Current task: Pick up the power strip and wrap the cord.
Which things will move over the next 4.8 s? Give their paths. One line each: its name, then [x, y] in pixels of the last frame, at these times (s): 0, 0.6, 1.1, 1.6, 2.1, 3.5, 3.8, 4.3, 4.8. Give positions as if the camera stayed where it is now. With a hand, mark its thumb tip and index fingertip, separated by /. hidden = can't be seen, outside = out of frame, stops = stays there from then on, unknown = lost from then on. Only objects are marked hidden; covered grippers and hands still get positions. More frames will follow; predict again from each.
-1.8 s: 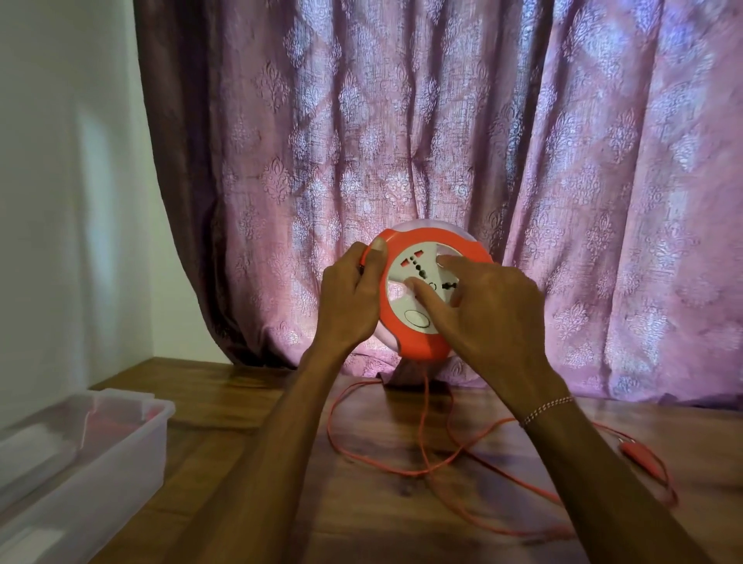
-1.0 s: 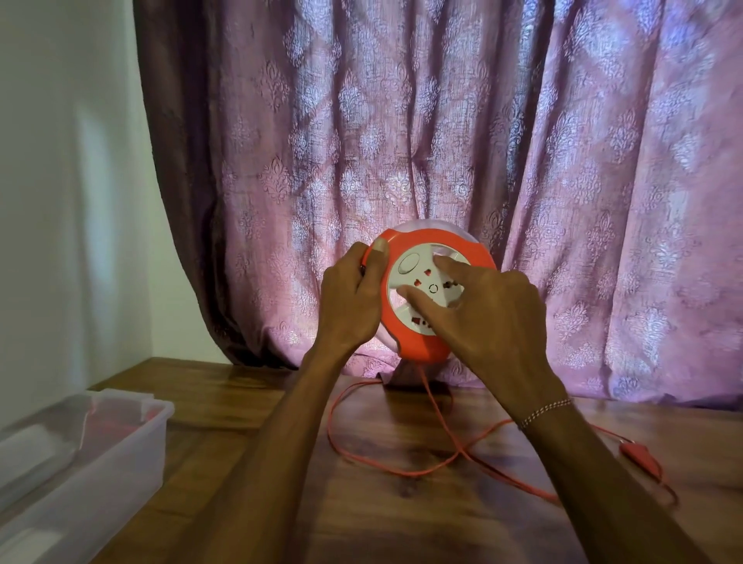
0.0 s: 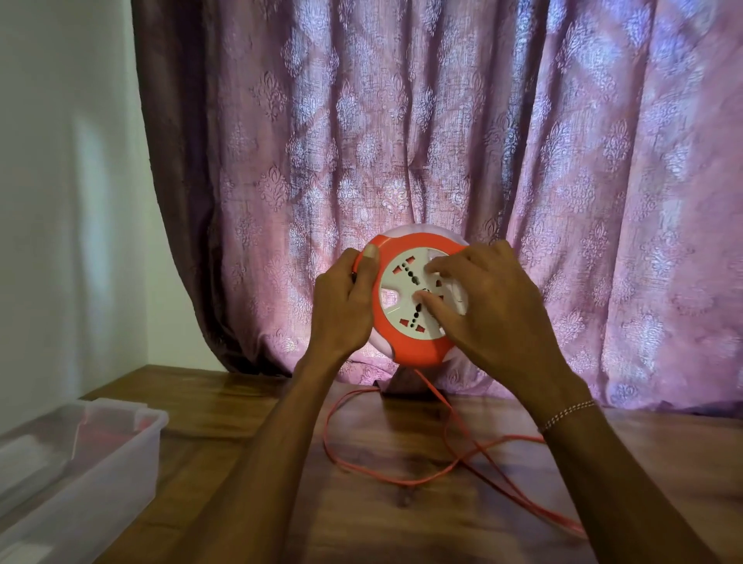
right hand: [425, 293]/[432, 270] [400, 300]/[430, 256] [435, 329]/[391, 299] [405, 298]/[428, 263] [427, 334]/[397, 300] [419, 290]/[431, 269] [430, 336]/[393, 295] [417, 287]/[432, 261] [431, 330]/[394, 292]

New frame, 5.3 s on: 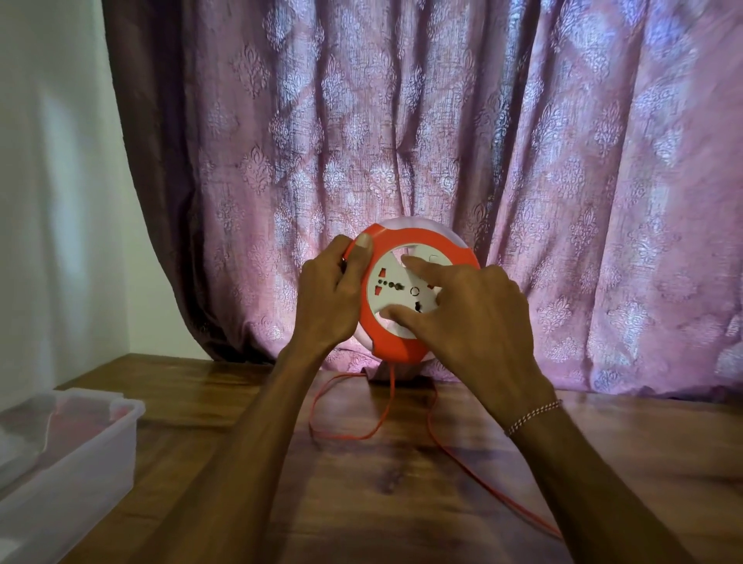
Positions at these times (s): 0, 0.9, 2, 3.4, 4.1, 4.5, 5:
right hand: [378, 306]/[407, 247] [422, 292]/[413, 266] [413, 284]/[406, 260] [380, 310]/[400, 248] [420, 280]/[410, 262] [397, 321]/[376, 277] [392, 267]/[437, 252]

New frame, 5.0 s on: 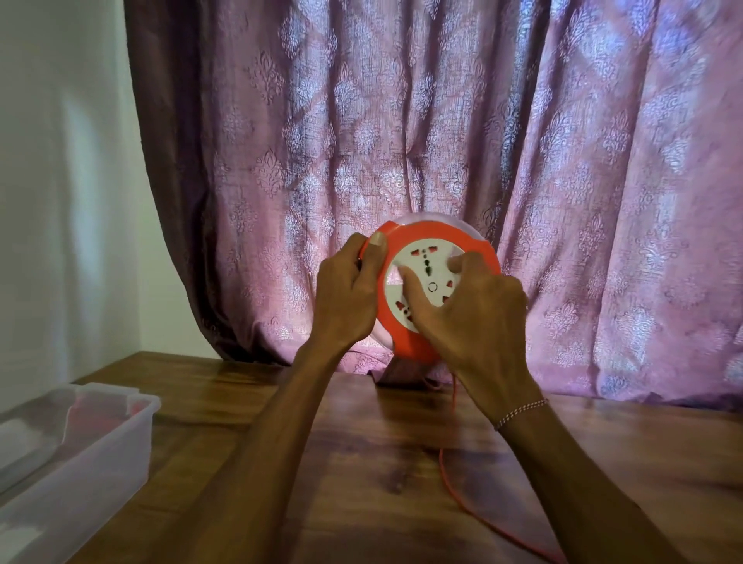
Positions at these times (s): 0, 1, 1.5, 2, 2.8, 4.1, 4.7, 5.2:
right hand: [404, 269]/[447, 256] [393, 300]/[418, 249] [414, 266]/[452, 263] [421, 313]/[398, 260] [420, 273]/[447, 266] [412, 269]/[455, 275] [417, 311]/[399, 257] [392, 289]/[424, 247]

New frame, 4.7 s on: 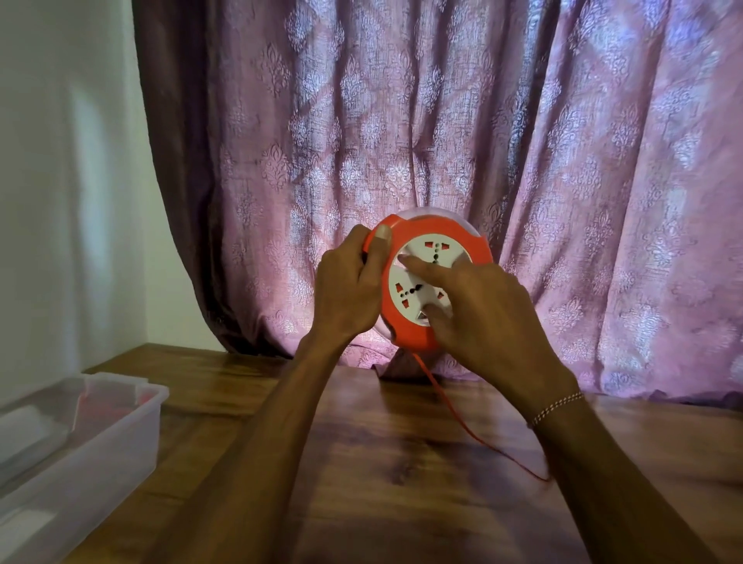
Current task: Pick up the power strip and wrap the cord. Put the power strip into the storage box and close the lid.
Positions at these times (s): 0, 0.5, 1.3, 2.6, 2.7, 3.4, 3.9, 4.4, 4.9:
orange and white round power strip reel: [431, 279] [432, 281] [425, 277] [425, 277] [425, 278] [430, 285] [429, 289] [414, 300] [363, 313]
left hand: [382, 224]/[376, 261] [379, 226]/[373, 262] [377, 224]/[371, 262] [375, 226]/[371, 263] [377, 226]/[372, 265] [383, 229]/[373, 269] [384, 238]/[374, 277] [356, 251]/[362, 287] [259, 264]/[290, 297]
right hand: [423, 304]/[405, 250] [398, 282]/[431, 240] [428, 308]/[394, 266] [436, 310]/[399, 273] [433, 309]/[399, 271] [400, 299]/[425, 247] [402, 286]/[440, 246] [466, 276]/[456, 291] [381, 290]/[384, 295]

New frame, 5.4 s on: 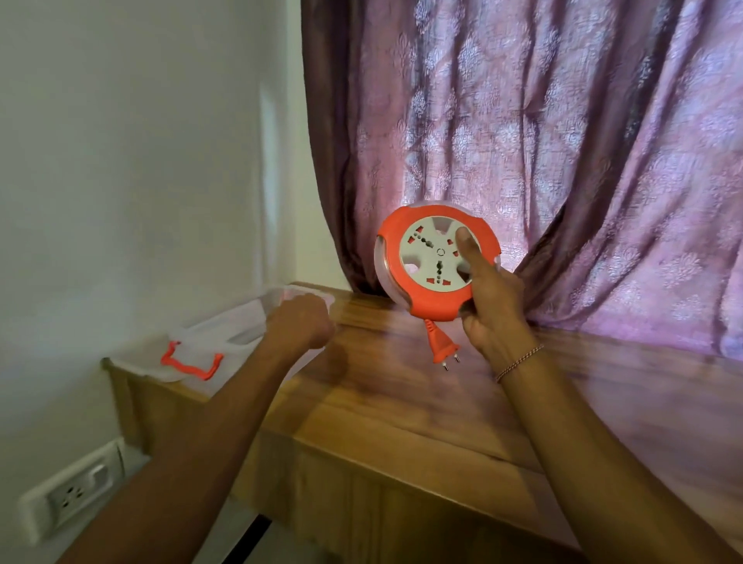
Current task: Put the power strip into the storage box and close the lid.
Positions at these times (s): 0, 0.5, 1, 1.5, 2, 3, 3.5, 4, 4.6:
orange and white round power strip reel: [439, 256] [457, 258] [522, 269] [497, 312] [480, 362] [473, 365] stops
clear plastic storage box with red latches: [250, 343] [356, 341] [480, 372] [495, 374] [499, 375] [434, 344] stops
clear plastic lid: [197, 347] [197, 347] [197, 347] [197, 347] [197, 347] [200, 333] [189, 342] [225, 305] [356, 256]
left hand: [326, 320]/[329, 301] [395, 332]/[390, 330] [520, 366]/[515, 360] [462, 365]/[442, 302] [466, 364]/[450, 303] [242, 335]/[207, 316] [185, 355]/[148, 355] [156, 289]/[150, 315] [256, 208]/[311, 237]
right hand: [453, 234]/[454, 257] [472, 232]/[472, 256] [546, 244]/[548, 267] [506, 283]/[510, 294] [492, 342]/[488, 345] [268, 320]/[283, 304] [218, 319]/[227, 312] [293, 252]/[279, 280] [425, 256]/[435, 236]

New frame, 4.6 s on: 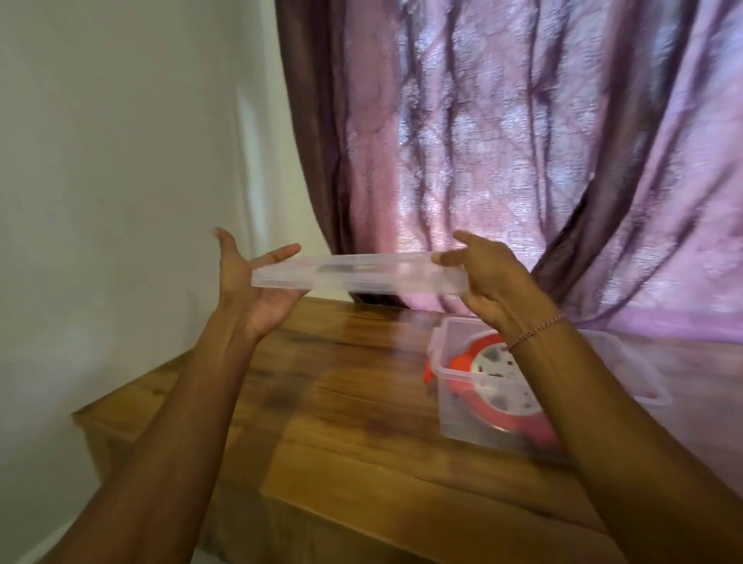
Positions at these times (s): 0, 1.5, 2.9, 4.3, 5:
orange and white round power strip reel: [506, 381] [506, 381] [506, 381] [234, 355] [169, 359]
clear plastic storage box with red latches: [543, 390] [543, 390] [544, 400] [244, 360] [186, 358]
clear plastic lid: [360, 273] [538, 354] [546, 352] [231, 325] [169, 328]
left hand: [239, 224]/[307, 251] [448, 338]/[472, 331] [448, 343]/[456, 346] [170, 342]/[137, 343] [115, 347]/[72, 356]
right hand: [440, 265]/[450, 240] [612, 333]/[614, 330] [622, 366]/[615, 352] [301, 305]/[288, 298] [237, 294]/[232, 292]

